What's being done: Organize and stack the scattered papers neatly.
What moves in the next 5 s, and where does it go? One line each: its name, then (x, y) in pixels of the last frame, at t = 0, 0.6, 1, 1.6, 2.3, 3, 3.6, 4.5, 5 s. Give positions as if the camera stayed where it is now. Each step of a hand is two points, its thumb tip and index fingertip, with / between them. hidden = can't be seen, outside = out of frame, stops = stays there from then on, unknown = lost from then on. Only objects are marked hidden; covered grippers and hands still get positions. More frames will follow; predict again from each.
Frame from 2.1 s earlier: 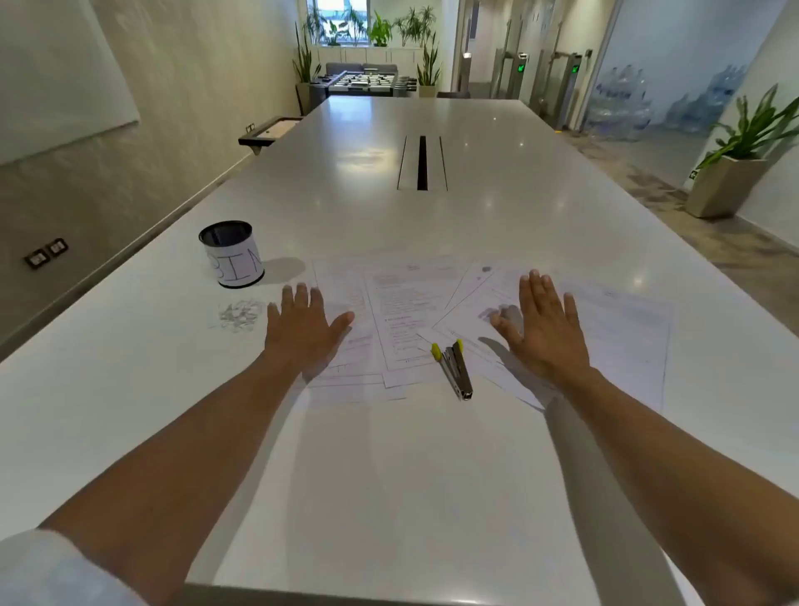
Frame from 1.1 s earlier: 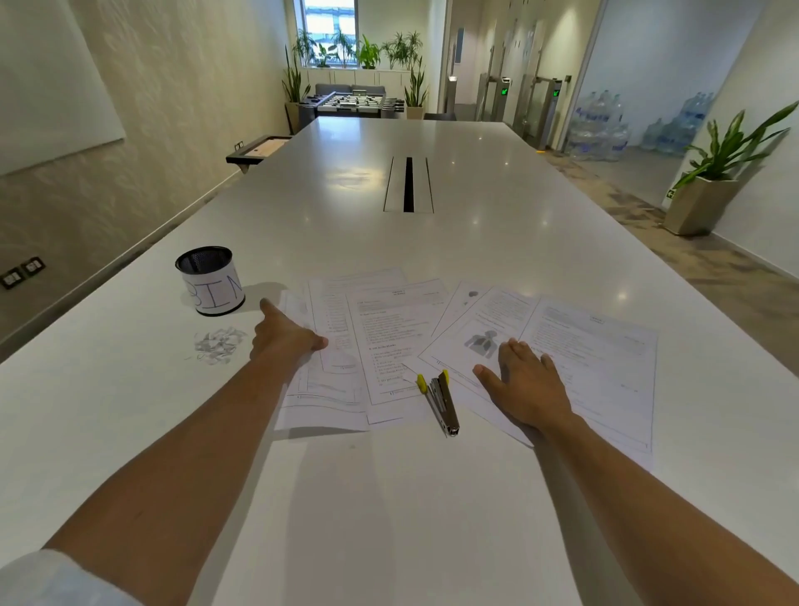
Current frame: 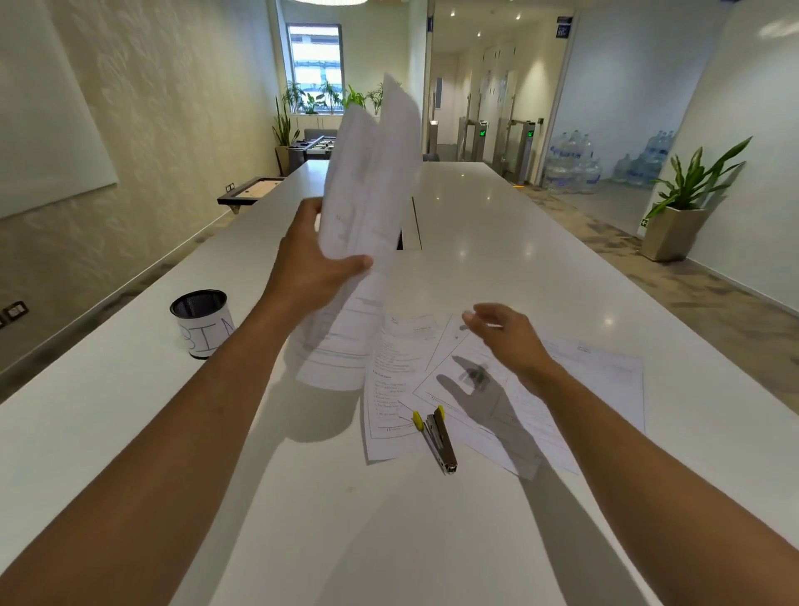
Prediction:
stack of printed papers: (360, 237) (479, 287) (522, 213) (516, 295) (491, 314) (417, 347) (419, 355) (410, 361) (412, 365)
bunch of printed sheets: (549, 394) (549, 394) (549, 394) (549, 394) (549, 394) (560, 402) (562, 400) (509, 383) (504, 374)
left hand: (376, 257)/(336, 206) (437, 287)/(400, 253) (452, 256)/(429, 228) (457, 284)/(445, 265) (458, 317)/(446, 299) (385, 341)/(378, 325) (388, 348)/(383, 333) (374, 351)/(371, 337) (377, 353)/(373, 339)
right hand: (465, 313)/(473, 306) (523, 286)/(522, 255) (550, 251)/(578, 215) (563, 298)/(588, 269) (544, 325)/(551, 305) (583, 415)/(647, 414) (579, 415)/(654, 386) (511, 389)/(550, 387) (500, 387)/(574, 356)

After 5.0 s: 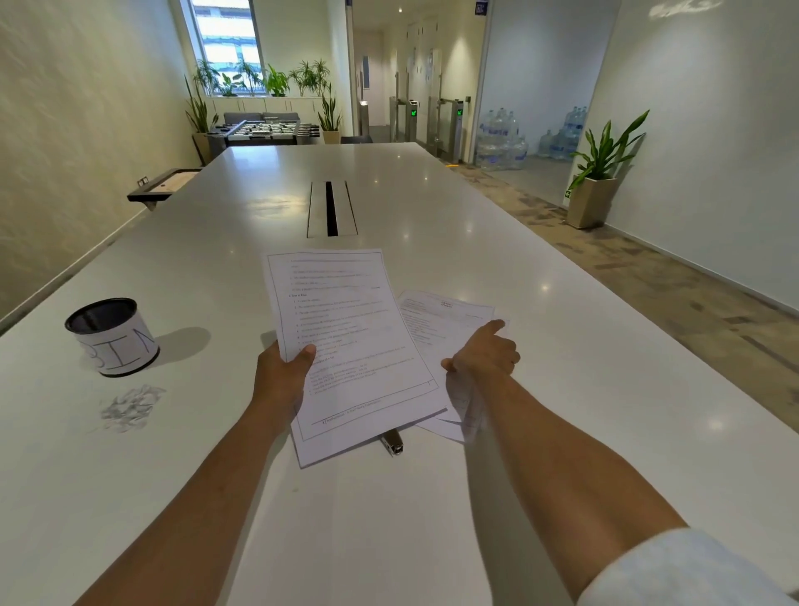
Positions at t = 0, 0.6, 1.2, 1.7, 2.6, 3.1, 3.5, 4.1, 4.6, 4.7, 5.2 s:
stack of printed papers: (351, 352) (352, 351) (345, 338) (337, 323) (357, 371) (359, 350) (358, 231) (359, 277) (359, 278) (360, 280) (433, 278)
bunch of printed sheets: (443, 350) (444, 353) (447, 283) (494, 164) hidden hidden hidden hidden hidden hidden hidden
single printed sheet: (360, 403) (360, 403) (360, 403) (360, 403) (360, 403) (360, 403) (360, 403) (360, 403) (360, 403) (360, 403) (354, 383)
left hand: (313, 345)/(308, 331) (313, 344)/(307, 329) (306, 332)/(286, 311) (297, 320)/(271, 291) (276, 315)/(303, 325) (311, 334)/(296, 308) (294, 247)/(275, 231) (301, 280)/(298, 264) (302, 292)/(304, 272) (300, 293)/(303, 274) (333, 350)/(294, 343)
right hand: (441, 363)/(505, 324) (459, 358)/(472, 356) (491, 283)/(492, 278) (542, 190)/(553, 178) (418, 340)/(424, 336) (410, 327)/(408, 311) (427, 240)/(439, 216) (411, 285)/(414, 258) (412, 289)/(411, 259) (411, 286)/(411, 257) (473, 287)/(478, 268)

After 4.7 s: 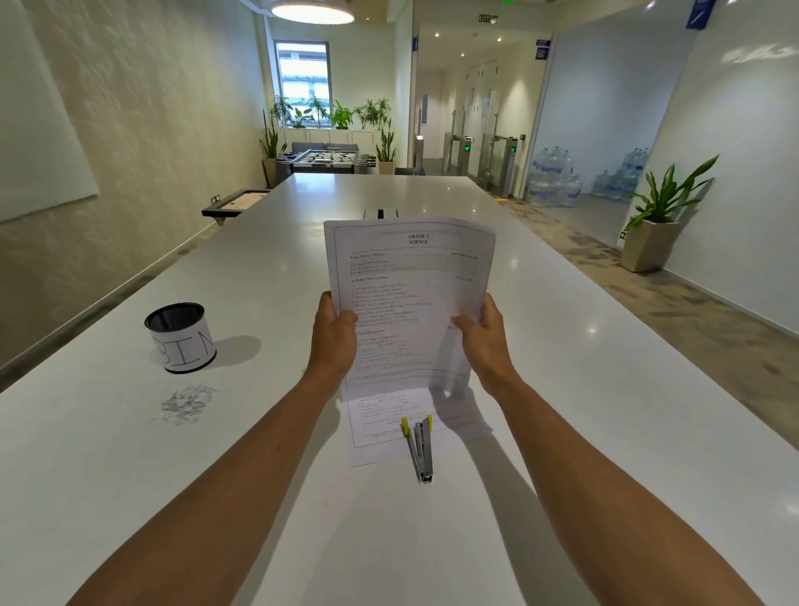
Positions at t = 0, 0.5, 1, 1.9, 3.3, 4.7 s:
stack of printed papers: (406, 307) (476, 312) (521, 339) (499, 333) (423, 300) (424, 305)
single printed sheet: (399, 422) (393, 406) (408, 389) (389, 299) hidden hidden
left hand: (349, 314)/(354, 297) (373, 372)/(336, 360) (396, 396)/(352, 360) (361, 280)/(357, 287) (368, 294)/(354, 285) (369, 331)/(368, 318)
right hand: (455, 318)/(457, 290) (517, 325)/(524, 306) (550, 361)/(564, 340) (529, 355)/(540, 333) (474, 297)/(481, 287) (463, 356)/(460, 322)

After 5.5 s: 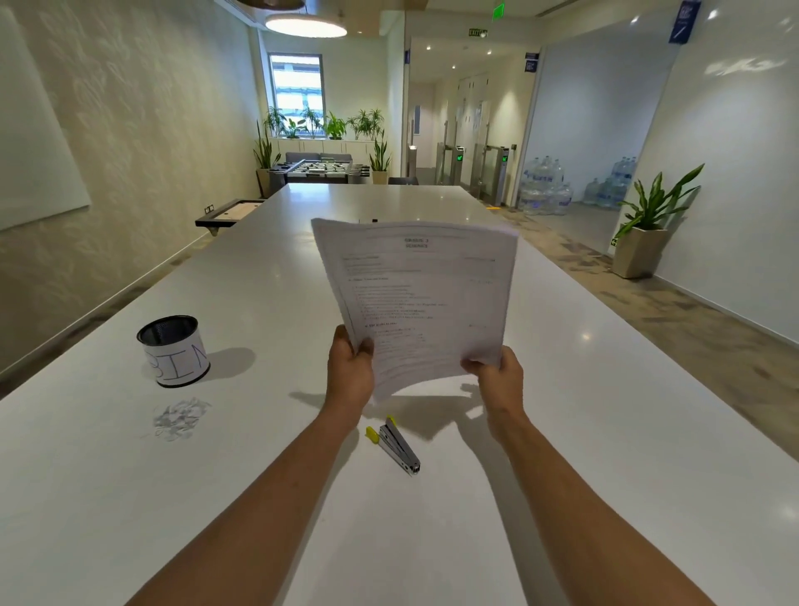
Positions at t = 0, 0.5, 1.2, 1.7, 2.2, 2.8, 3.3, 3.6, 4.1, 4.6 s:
stack of printed papers: (422, 304) (425, 313) (431, 326) (422, 321) (410, 341) (410, 339) (419, 340) (422, 337) (427, 335) (416, 337)

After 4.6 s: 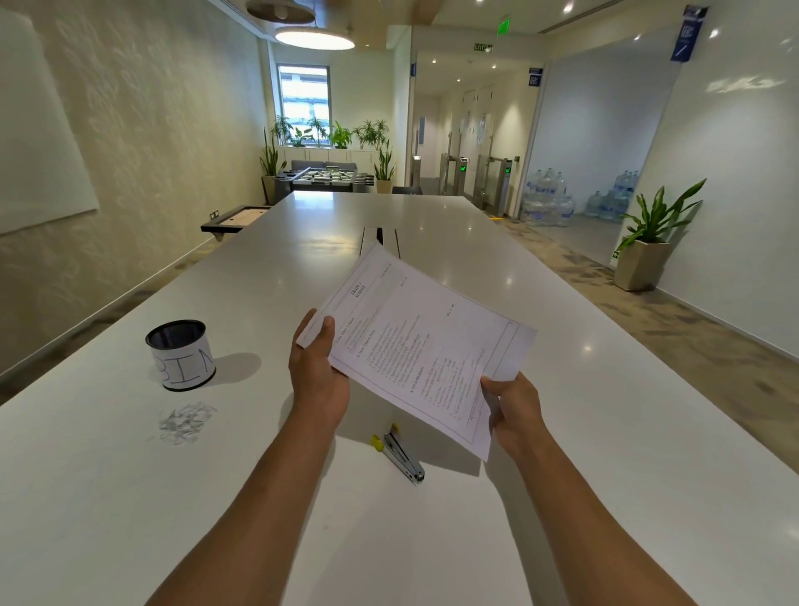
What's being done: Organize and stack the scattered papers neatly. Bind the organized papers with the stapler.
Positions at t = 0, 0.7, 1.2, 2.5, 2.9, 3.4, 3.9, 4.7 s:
stack of printed papers: (422, 346) (374, 354) (303, 385) (349, 380) (362, 374) (368, 363) (373, 362) (379, 354)
metal stapler with yellow tips: (401, 456) (401, 456) (412, 466) (452, 311) (461, 285) (477, 277) (490, 269) (482, 266)
left hand: (333, 322)/(329, 311) (289, 274)/(304, 262) (237, 279)/(254, 270) (289, 277)/(305, 270) (307, 270)/(324, 265) (317, 264)/(337, 259) (322, 264)/(341, 260) (331, 259)/(351, 258)
right hand: (480, 383)/(484, 360) (474, 382)/(474, 372) (390, 455)/(411, 421) (434, 298)/(435, 306) (441, 281)/(436, 277) (457, 285)/(454, 271) (458, 286)/(478, 256) (459, 272)/(457, 265)

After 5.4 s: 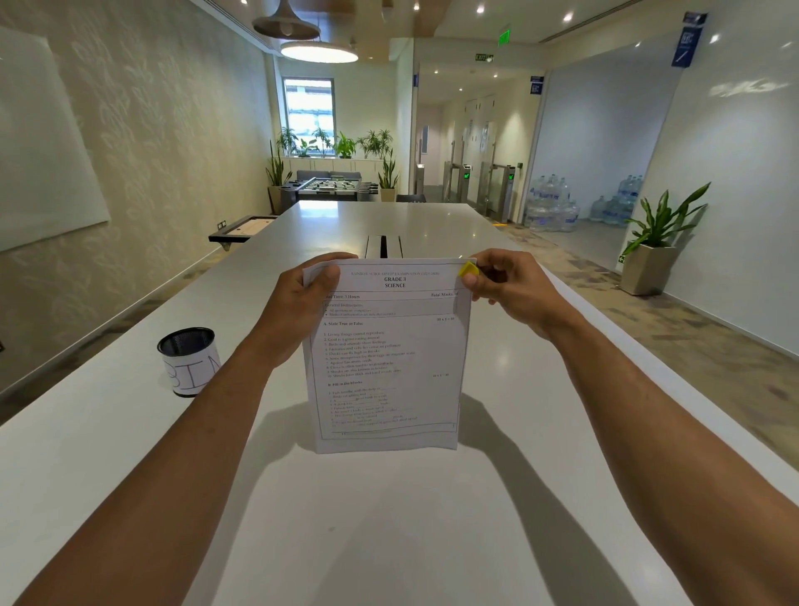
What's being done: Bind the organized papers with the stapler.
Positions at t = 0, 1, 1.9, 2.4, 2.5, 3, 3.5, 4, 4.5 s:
stack of printed papers: (387, 352) (397, 362) (434, 357) (378, 416) (390, 417) (439, 399) (439, 383) (439, 387) (444, 380)
metal stapler with yellow tips: (481, 270) (508, 377) hidden hidden hidden (523, 434) stops
right hand: (462, 274)/(462, 274) (488, 385)/(503, 376) (464, 363)/(481, 370) (394, 344)/(377, 360) (397, 349)/(381, 360) (454, 343)/(443, 334) (461, 344)/(461, 328) (463, 347)/(463, 332) (466, 344)/(472, 326)

